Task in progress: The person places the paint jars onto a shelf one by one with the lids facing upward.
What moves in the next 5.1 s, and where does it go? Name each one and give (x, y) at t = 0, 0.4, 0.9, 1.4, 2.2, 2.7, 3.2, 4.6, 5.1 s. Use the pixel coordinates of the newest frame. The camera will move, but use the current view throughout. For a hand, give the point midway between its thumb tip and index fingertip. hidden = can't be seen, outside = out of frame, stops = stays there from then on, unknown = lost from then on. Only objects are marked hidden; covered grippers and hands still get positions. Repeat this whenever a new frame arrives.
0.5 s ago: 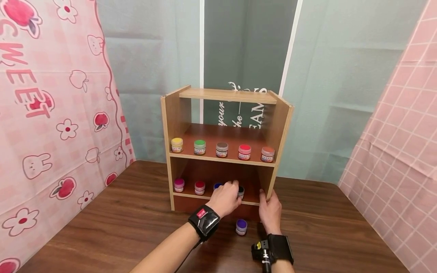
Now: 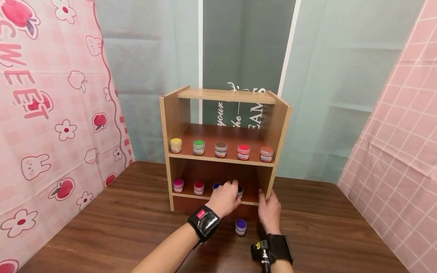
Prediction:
purple-lidded paint jar: (240, 227) (240, 227) (240, 227) (240, 227) (243, 227) (243, 227) (243, 227) (250, 214) (257, 203)
left hand: (242, 195) (243, 195) (246, 196) (245, 223) (246, 234) (246, 234) (247, 233) (255, 218) (263, 206)
right hand: (267, 191) (267, 191) (267, 191) (267, 192) (268, 191) (267, 191) (267, 191) (270, 182) (282, 190)

